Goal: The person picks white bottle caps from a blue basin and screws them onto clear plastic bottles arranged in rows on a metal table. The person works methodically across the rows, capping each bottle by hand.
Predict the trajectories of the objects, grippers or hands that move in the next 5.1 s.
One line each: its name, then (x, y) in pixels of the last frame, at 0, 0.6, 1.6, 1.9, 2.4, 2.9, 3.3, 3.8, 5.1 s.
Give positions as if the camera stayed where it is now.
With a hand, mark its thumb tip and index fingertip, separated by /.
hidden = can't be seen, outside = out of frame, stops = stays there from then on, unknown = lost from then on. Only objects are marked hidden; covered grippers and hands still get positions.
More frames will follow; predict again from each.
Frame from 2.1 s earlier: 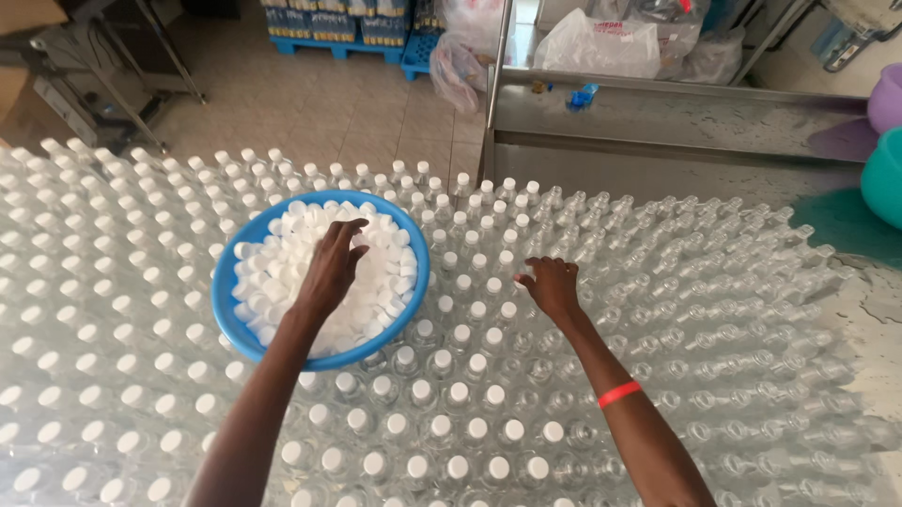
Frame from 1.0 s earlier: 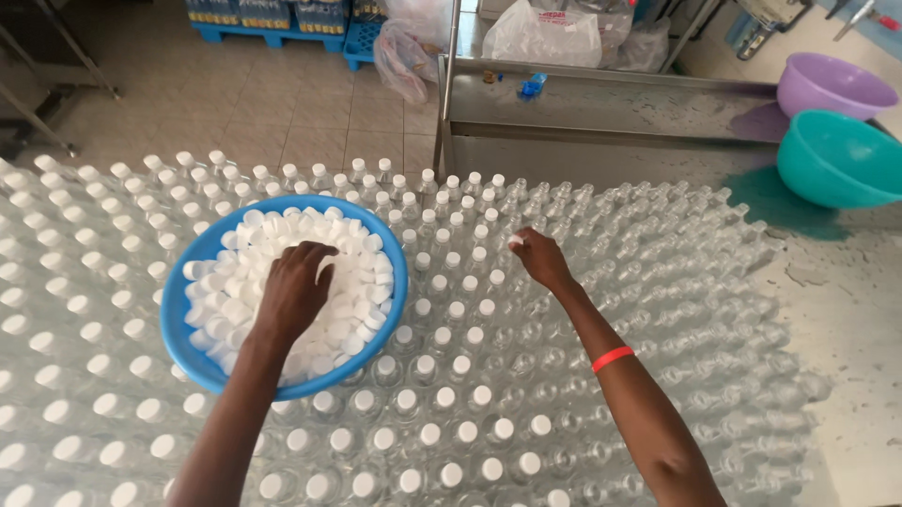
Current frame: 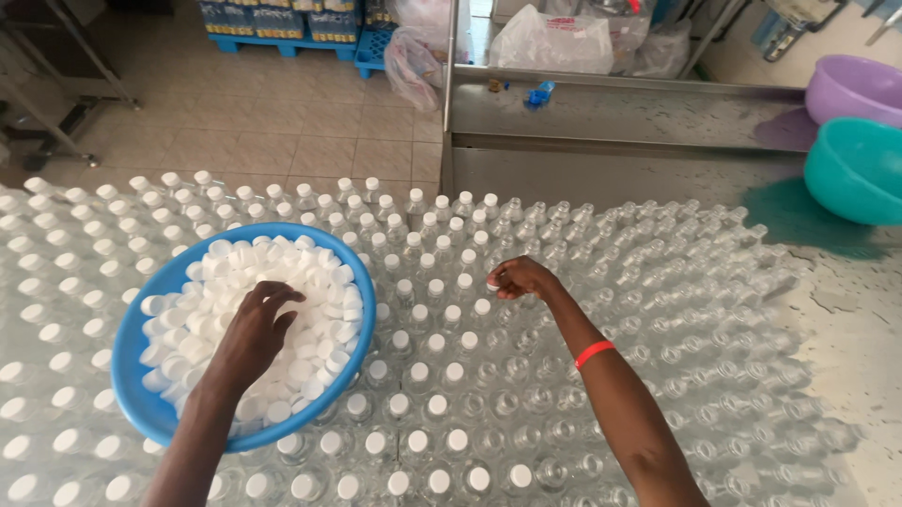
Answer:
left hand: (292, 316)/(302, 301) (293, 312)/(295, 293) (299, 303)/(302, 268) (295, 307)/(304, 285) (291, 309)/(302, 291) (292, 310)/(302, 291) (292, 311)/(302, 291) (293, 310)/(302, 290) (279, 289)/(279, 266)
right hand: (492, 280)/(490, 276) (479, 274)/(482, 260) (491, 270)/(496, 245) (500, 260)/(501, 245) (491, 252)/(498, 241) (492, 259)/(492, 250) (492, 257)/(493, 249) (494, 257)/(492, 253) (435, 260)/(425, 241)

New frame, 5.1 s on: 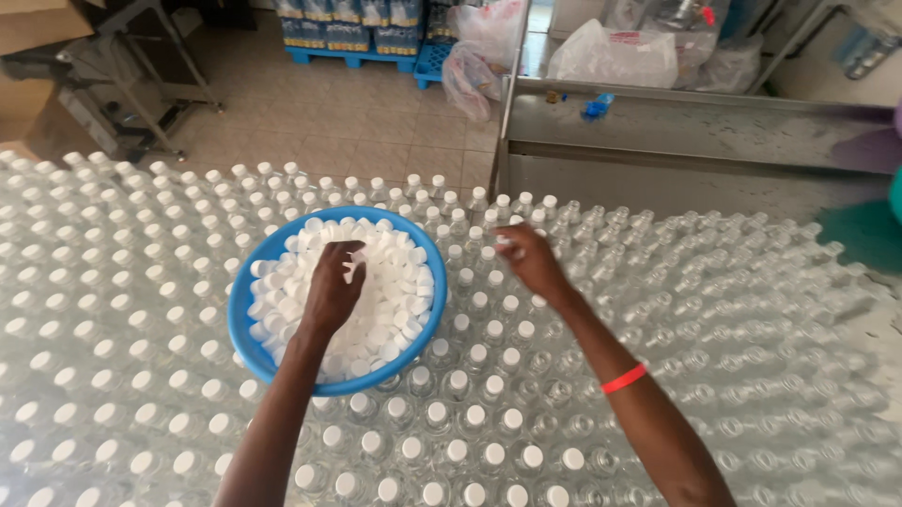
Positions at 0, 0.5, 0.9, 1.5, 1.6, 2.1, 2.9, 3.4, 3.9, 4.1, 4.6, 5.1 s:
white bottle cap: (352, 261) (377, 263) (512, 220) (564, 240) (566, 239) (564, 243) (567, 238) hidden hidden hidden hidden hidden
left hand: (362, 264)/(363, 244) (366, 266)/(349, 214) (360, 270)/(372, 245) (348, 275)/(359, 259) (349, 275)/(360, 259) (349, 276)/(358, 258) (325, 278)/(321, 248) (422, 323)/(422, 294) (472, 467)/(486, 421) (400, 358)/(403, 332) (354, 306)/(344, 286) (345, 302)/(340, 288)
right hand: (499, 251)/(491, 232) (371, 279)/(366, 256) (509, 234)/(498, 211) (560, 246)/(557, 234) (560, 247)/(559, 234) (566, 241)/(562, 237) (572, 271)/(569, 264) (509, 432)/(520, 389) outside/(512, 481) outside outside outside

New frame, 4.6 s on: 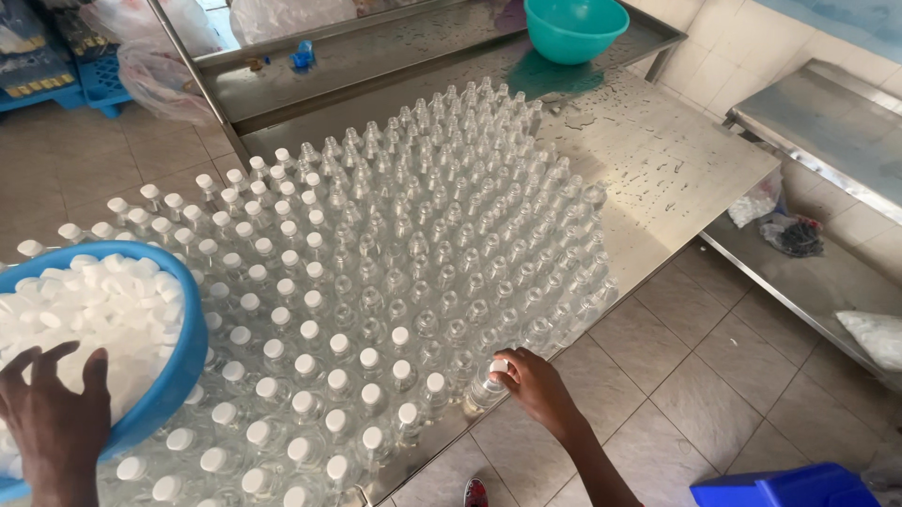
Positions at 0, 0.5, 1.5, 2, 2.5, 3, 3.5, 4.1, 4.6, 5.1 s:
white bottle cap: hidden hidden hidden hidden hidden hidden hidden (334, 367) (448, 354) (465, 353)
left hand: (99, 355)/(73, 345) (86, 359)/(70, 351) (93, 360)/(81, 351) (103, 363)/(87, 354) (126, 371)/(117, 343) (94, 359)/(96, 354) (133, 367)/(129, 346) (315, 369)/(331, 363) (360, 368)/(355, 346) (71, 380)/(63, 366)
right hand: (491, 376)/(496, 359) (493, 377)/(493, 359) (496, 365)/(494, 354) (495, 366)/(488, 363) (493, 367)/(499, 345) (462, 393)/(457, 361) (424, 418)/(416, 398) (371, 408)/(372, 362) (451, 370)/(446, 350) (458, 371)/(460, 347)

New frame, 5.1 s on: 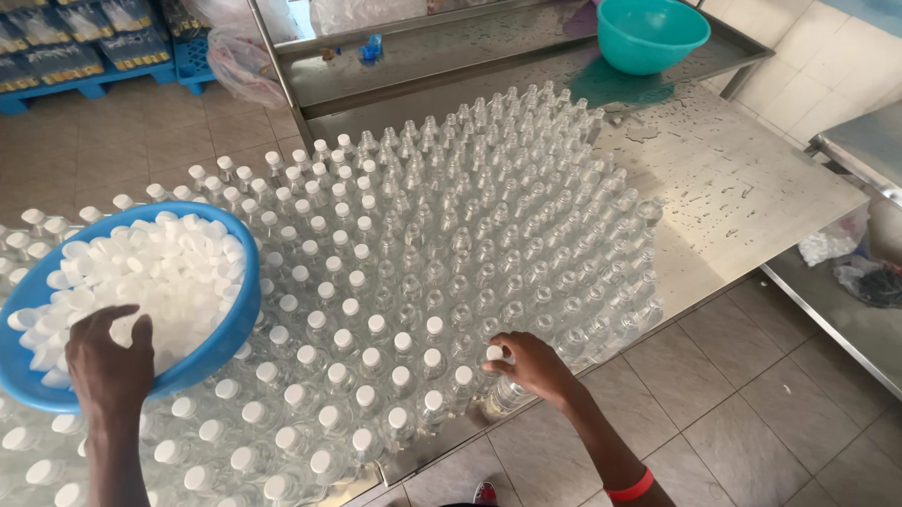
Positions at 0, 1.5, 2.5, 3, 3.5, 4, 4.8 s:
white bottle cap: hidden hidden (459, 323) (467, 339) stops
left hand: (143, 321)/(138, 308) (180, 331)/(180, 315) (369, 325)/(366, 300) (139, 324)/(133, 309) (147, 324)/(151, 316) (172, 317)/(178, 289) (159, 301)/(160, 301)
right hand: (485, 368)/(490, 346) (484, 356)/(487, 342) (461, 336)/(452, 316) (461, 353)/(453, 334) (458, 348)/(459, 343) (455, 348)/(456, 340) (466, 331)/(461, 322)

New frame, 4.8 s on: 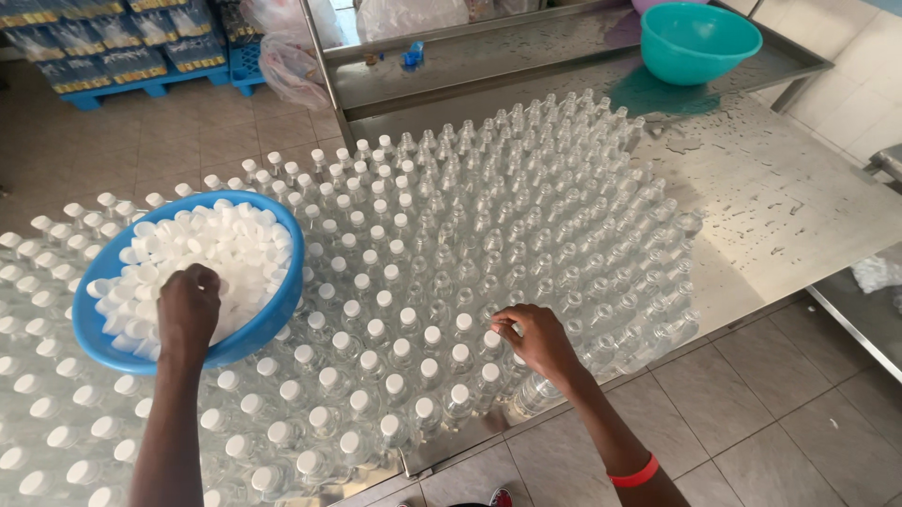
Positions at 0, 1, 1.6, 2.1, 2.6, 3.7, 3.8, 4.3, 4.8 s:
white bottle cap: hidden (419, 293) (439, 303) (435, 305) (438, 310) hidden hidden (434, 306) (434, 306)
white bottle cap: hidden hidden hidden hidden hidden (365, 274) (377, 267) (419, 287) (418, 292)
left hand: (213, 282)/(214, 281) (231, 296)/(228, 282) (236, 299)/(236, 289) (232, 297)/(230, 291) (221, 297)/(217, 279) (360, 267)/(365, 273) (371, 259)/(377, 265) (226, 292)/(221, 280) (215, 297)/(212, 290)
right hand: (496, 329)/(491, 320) (427, 305)/(414, 292) (441, 317)/(438, 299) (432, 312)/(433, 305) (434, 314)/(433, 311) (374, 298)/(361, 261) (374, 281)/(359, 250) (415, 295)/(412, 283) (412, 295)/(413, 290)

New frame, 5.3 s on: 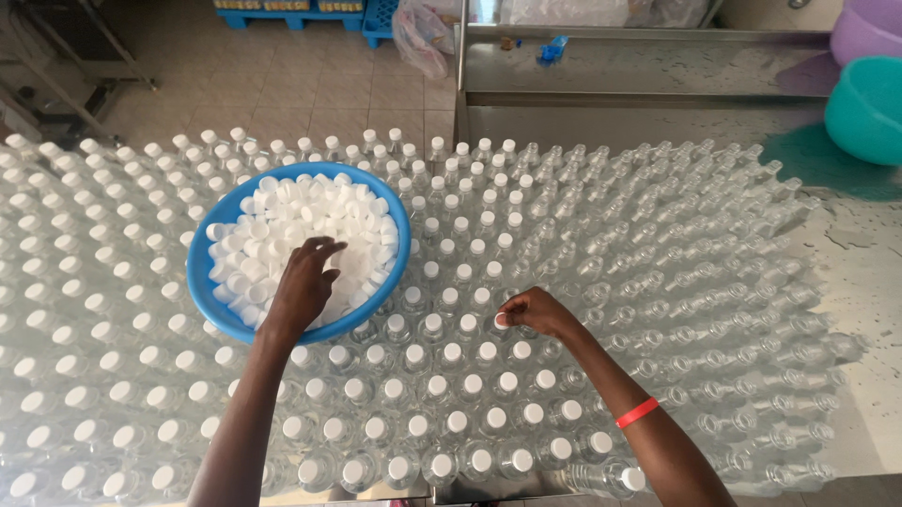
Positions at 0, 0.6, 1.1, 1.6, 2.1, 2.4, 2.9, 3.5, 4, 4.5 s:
white bottle cap: hidden (423, 301) (489, 296) (515, 292) (513, 292) (513, 295) (512, 290) (516, 291) stops
white bottle cap: hidden hidden hidden hidden hidden hidden hidden (510, 308) (681, 465) (677, 461)
left hand: (335, 274)/(344, 246) (428, 305)/(416, 259) (468, 299)/(452, 249) (305, 279)/(303, 261) (307, 277)/(304, 259) (310, 269)/(312, 245) (324, 259)/(325, 253) (501, 316)/(500, 309) (330, 286)/(324, 264) (315, 281)/(308, 265)
right hand: (495, 324)/(497, 315) (487, 320)/(491, 283) (491, 312)/(484, 289) (511, 303)/(512, 287) (506, 296)/(507, 290) (508, 299)/(505, 289) (505, 294)/(507, 287) (509, 328)/(506, 296) (674, 470)/(679, 457) (662, 464)/(671, 445)

